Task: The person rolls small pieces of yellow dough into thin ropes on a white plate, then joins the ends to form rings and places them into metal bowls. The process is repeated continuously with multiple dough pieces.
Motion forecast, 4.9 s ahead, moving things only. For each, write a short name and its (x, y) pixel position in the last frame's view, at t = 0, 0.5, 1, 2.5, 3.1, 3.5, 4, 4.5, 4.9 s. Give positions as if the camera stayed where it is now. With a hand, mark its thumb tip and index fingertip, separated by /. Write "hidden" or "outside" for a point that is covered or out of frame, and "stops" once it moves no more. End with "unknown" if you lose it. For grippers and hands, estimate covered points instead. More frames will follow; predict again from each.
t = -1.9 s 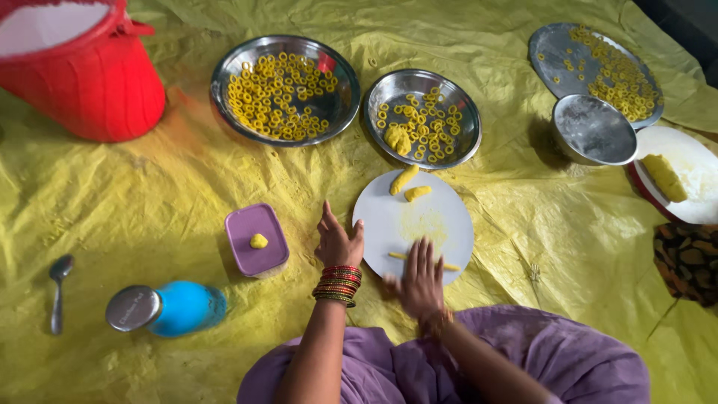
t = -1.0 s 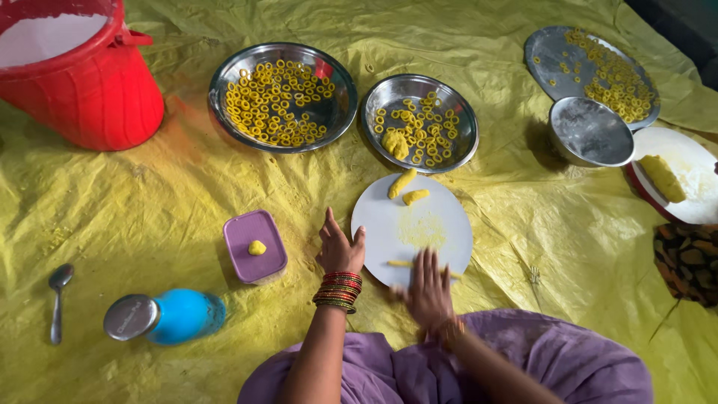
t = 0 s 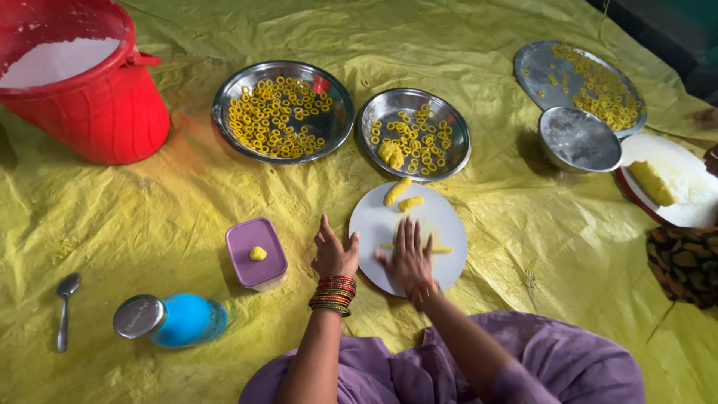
thin yellow dough rope: (415, 248) (413, 246) (409, 260) (417, 244) (419, 246) (416, 273) (423, 252) (424, 240) (419, 265)
left hand: (357, 234)/(320, 213) (359, 234)/(322, 215) (361, 235)/(325, 215) (348, 222)/(320, 214) (351, 224)/(321, 215) stops
right hand: (374, 255)/(405, 220) (368, 249)/(395, 218) (361, 284)/(381, 243) (377, 237)/(410, 212) (381, 243)/(414, 214) (386, 304)/(409, 265) (396, 253)/(428, 227) (401, 226)/(431, 203) (376, 290)/(406, 253)

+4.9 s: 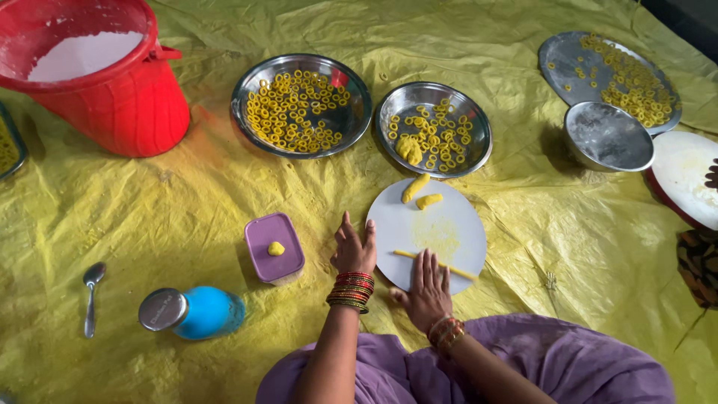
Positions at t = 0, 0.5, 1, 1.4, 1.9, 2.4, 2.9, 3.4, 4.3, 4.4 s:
thin yellow dough rope: (435, 264) (436, 254) (430, 263) (421, 270) (430, 268) (429, 263) (429, 264) (424, 260) (429, 256) (427, 254)
right hand: (392, 287)/(423, 251) (392, 262)/(424, 230) (377, 269)/(394, 232) (372, 290)/(390, 252) (371, 278)/(391, 241) (371, 267)/(388, 229) (372, 264)/(390, 229) (385, 264)/(413, 231) (421, 278)/(448, 249) (437, 291)/(454, 271)

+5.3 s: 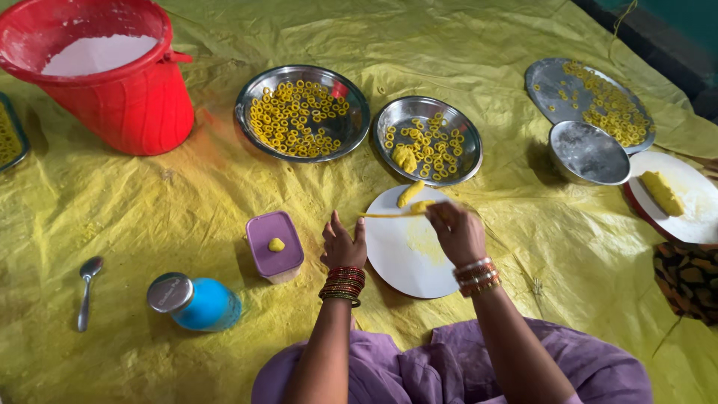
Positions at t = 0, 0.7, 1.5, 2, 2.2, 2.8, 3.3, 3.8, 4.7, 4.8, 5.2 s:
thin yellow dough rope: (406, 214) (416, 227) (402, 238) (406, 236) (405, 250) (413, 237) (419, 226) (413, 254) (415, 233) (416, 234) (412, 240)
right hand: (430, 215)/(434, 212) (407, 237)/(435, 212) (389, 274)/(420, 241) (397, 258)/(428, 233) (402, 284)/(424, 254) (403, 266)/(438, 242) (418, 238)/(453, 219) (410, 287)/(432, 258) (399, 234)/(433, 214) (398, 237)/(432, 216) (398, 253)/(428, 228)

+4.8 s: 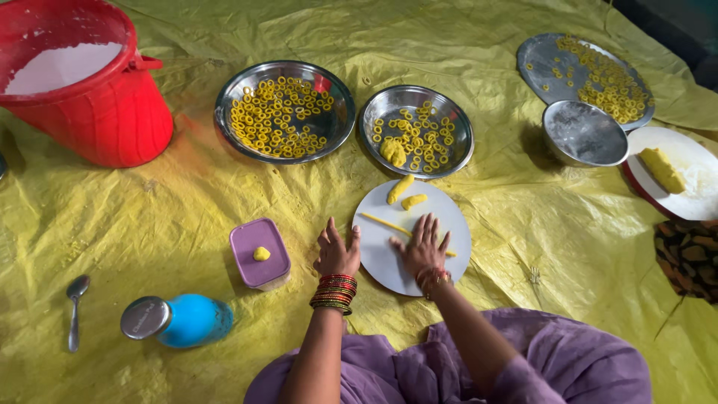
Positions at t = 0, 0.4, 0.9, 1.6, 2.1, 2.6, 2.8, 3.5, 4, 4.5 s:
thin yellow dough rope: (408, 233) (406, 239) (401, 260) (411, 239) (410, 250) (418, 239) (409, 250) (413, 247) (413, 236) (414, 235)
right hand: (390, 238)/(424, 214) (392, 255)/(421, 226) (389, 298)/(414, 261) (411, 265)/(441, 240) (414, 284)/(445, 254) (417, 266)/(448, 237) (430, 277)/(446, 257) (395, 280)/(425, 248) (398, 256)/(427, 228) (385, 252)/(411, 221)

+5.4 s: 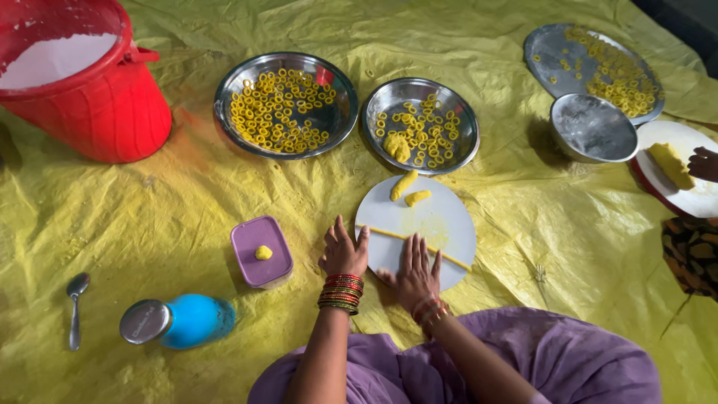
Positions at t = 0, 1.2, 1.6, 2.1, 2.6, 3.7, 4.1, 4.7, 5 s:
left hand: (368, 229)/(336, 216) (359, 224)/(329, 211) (343, 216)/(310, 211) (342, 212)/(313, 206) (344, 216)/(314, 209) stops
right hand: (380, 270)/(413, 237) (371, 233)/(401, 204) (368, 257)/(393, 222) (363, 280)/(381, 241) (357, 254)/(375, 218) (355, 266)/(370, 227) (362, 227)/(381, 196) (361, 225)/(381, 196) (359, 237)/(374, 206)

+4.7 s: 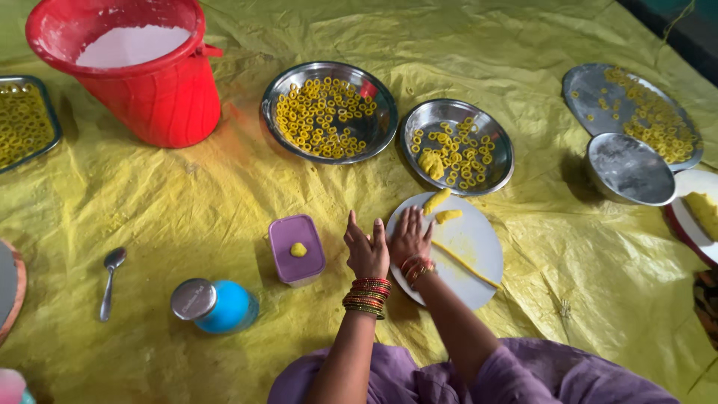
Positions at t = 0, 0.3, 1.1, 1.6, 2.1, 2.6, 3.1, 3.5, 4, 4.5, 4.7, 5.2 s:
thin yellow dough rope: (447, 251) (434, 262) (444, 261) (431, 266) (442, 265) (443, 267) (439, 261) (440, 258) (440, 257) (436, 258) (441, 253) (446, 252)
right hand: (385, 232)/(408, 207) (381, 244)/(400, 215) (380, 252)/(400, 221) (391, 248)/(422, 222) (391, 244)/(422, 221) (392, 247)/(424, 222) (397, 245)/(425, 220) (401, 251)/(434, 226) (400, 252)/(435, 227) (398, 262)/(430, 233) (407, 249)/(443, 225) (415, 248)/(451, 227)

